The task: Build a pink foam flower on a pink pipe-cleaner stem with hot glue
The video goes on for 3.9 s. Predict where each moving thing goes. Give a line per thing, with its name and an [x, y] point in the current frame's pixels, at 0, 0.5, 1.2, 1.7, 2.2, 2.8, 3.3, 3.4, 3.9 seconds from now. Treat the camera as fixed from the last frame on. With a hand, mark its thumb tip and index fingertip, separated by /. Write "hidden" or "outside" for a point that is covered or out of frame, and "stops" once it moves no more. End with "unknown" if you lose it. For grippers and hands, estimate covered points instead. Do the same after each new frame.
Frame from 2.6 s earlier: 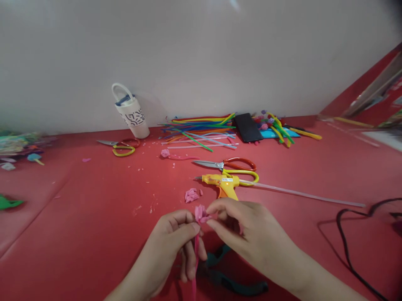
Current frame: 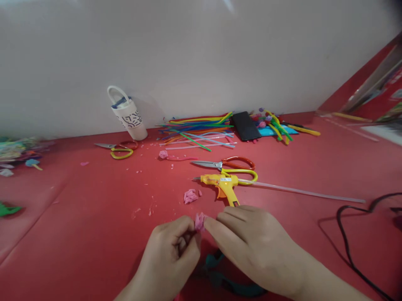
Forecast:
pink foam flower on pipe-cleaner stem: [200, 222] [200, 222] [197, 233] [200, 240] [197, 242] [194, 235] [197, 224] [197, 224] [190, 217]
left hand: [196, 236]/[188, 250] [195, 234]/[188, 251] [186, 239]/[196, 245] [188, 239]/[201, 244] [188, 242]/[200, 247] [184, 238]/[198, 247] [203, 237]/[193, 250] [205, 236]/[193, 249] [198, 228]/[200, 235]
right hand: [215, 230]/[206, 227] [216, 232]/[205, 227] [212, 237]/[214, 249] [211, 241]/[210, 245] [207, 243]/[211, 250] [225, 233]/[219, 239] [216, 232]/[204, 228] [215, 230]/[204, 229] [226, 203]/[225, 208]

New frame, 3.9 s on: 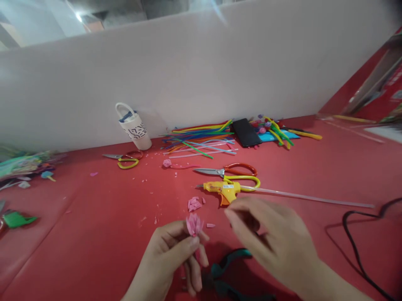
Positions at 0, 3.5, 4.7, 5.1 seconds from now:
pink foam flower on pipe-cleaner stem: [194, 225] [165, 199] [190, 210] [199, 219]
yellow hot glue gun: [225, 190] [236, 208] [227, 189] [227, 189]
left hand: [202, 235]/[204, 243] [171, 207]/[165, 216] [194, 223]/[189, 233] [201, 231]/[197, 240]
right hand: [228, 210]/[227, 216] [223, 219]/[218, 215] [214, 215]/[212, 221] [215, 229]/[215, 238]

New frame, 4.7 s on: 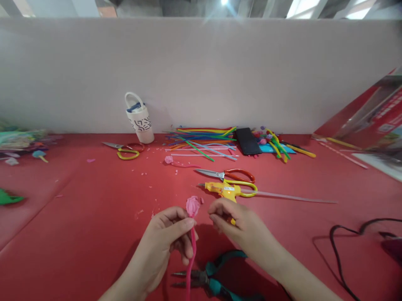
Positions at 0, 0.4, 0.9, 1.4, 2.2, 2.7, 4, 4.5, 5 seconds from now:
pink foam flower on pipe-cleaner stem: [192, 207] [200, 217] [202, 222] [204, 227] [204, 227] [204, 229] [197, 252] [196, 253] [194, 234]
left hand: [196, 219]/[190, 229] [201, 228]/[196, 236] [203, 232]/[199, 240] [203, 237]/[200, 245] [203, 238]/[198, 249] [197, 242]/[200, 256] unknown
right hand: [213, 215]/[211, 220] [216, 227]/[217, 235] [212, 226]/[215, 235] [210, 229]/[212, 236] [216, 236]/[211, 232] [218, 235]/[213, 242] [209, 261]/[212, 272] [208, 255]/[210, 268] [216, 248]/[217, 263]

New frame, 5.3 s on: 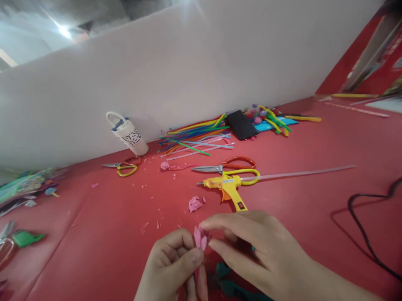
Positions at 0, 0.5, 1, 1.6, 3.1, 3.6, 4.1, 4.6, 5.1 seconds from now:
pink foam flower on pipe-cleaner stem: [201, 237] [201, 238] [203, 239] [204, 248] [203, 260] [195, 248] [185, 251] [194, 268] [197, 274]
left hand: [202, 246]/[198, 257] [208, 248]/[201, 263] [211, 257]/[204, 268] [213, 262]/[204, 279] unknown
right hand: [217, 242]/[203, 237] [212, 242]/[211, 254] [215, 243]/[215, 257] [222, 257]/[216, 270] [220, 266]/[214, 277] [223, 259]/[231, 269] [210, 238]/[218, 255] [219, 276]/[212, 288] [230, 292]/[202, 299]

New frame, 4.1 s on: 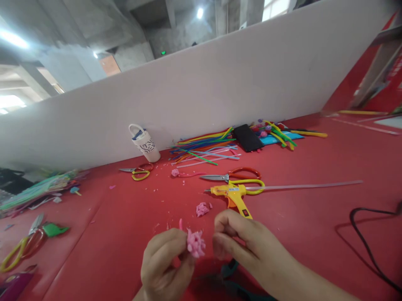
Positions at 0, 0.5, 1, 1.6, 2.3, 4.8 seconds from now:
pink foam flower on pipe-cleaner stem: [195, 243] [202, 258] [205, 262] [195, 248] [180, 214] [180, 208]
yellow hot glue gun: [232, 193] [232, 193] [232, 193] [232, 193] [223, 180] [237, 229]
left hand: [192, 249]/[193, 252] [203, 260]/[204, 253] [203, 260]/[207, 256] [192, 252]/[197, 254] [179, 222]/[180, 237] [184, 215]/[180, 227]
right hand: [217, 234]/[223, 249] [223, 262]/[218, 273] [232, 273]/[209, 279] [237, 210]/[242, 218] [230, 197]/[233, 192] [219, 242]/[227, 251]

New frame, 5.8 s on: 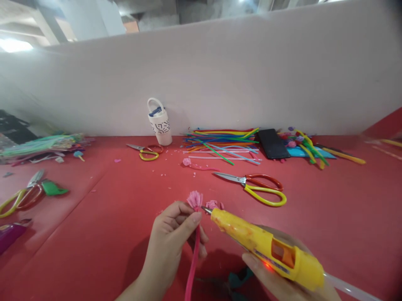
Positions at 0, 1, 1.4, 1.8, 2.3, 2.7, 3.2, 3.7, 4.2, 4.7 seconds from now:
pink foam flower on pipe-cleaner stem: [195, 201] [199, 201] [198, 200] [197, 199] [203, 205] [208, 210] [210, 211] [212, 212] [205, 231] [205, 238]
yellow hot glue gun: [262, 219] [249, 194] stops
small pink foam petal: hidden hidden hidden hidden [220, 205] [216, 220] [215, 217] hidden hidden hidden
left hand: [199, 211]/[194, 221] [205, 209]/[197, 219] [203, 207]/[197, 217] [201, 207]/[196, 216] [207, 212]/[200, 223] [212, 220]/[207, 230] [215, 222]/[208, 231] [215, 226]/[210, 233] [197, 232]/[208, 238] [200, 239]/[203, 246]

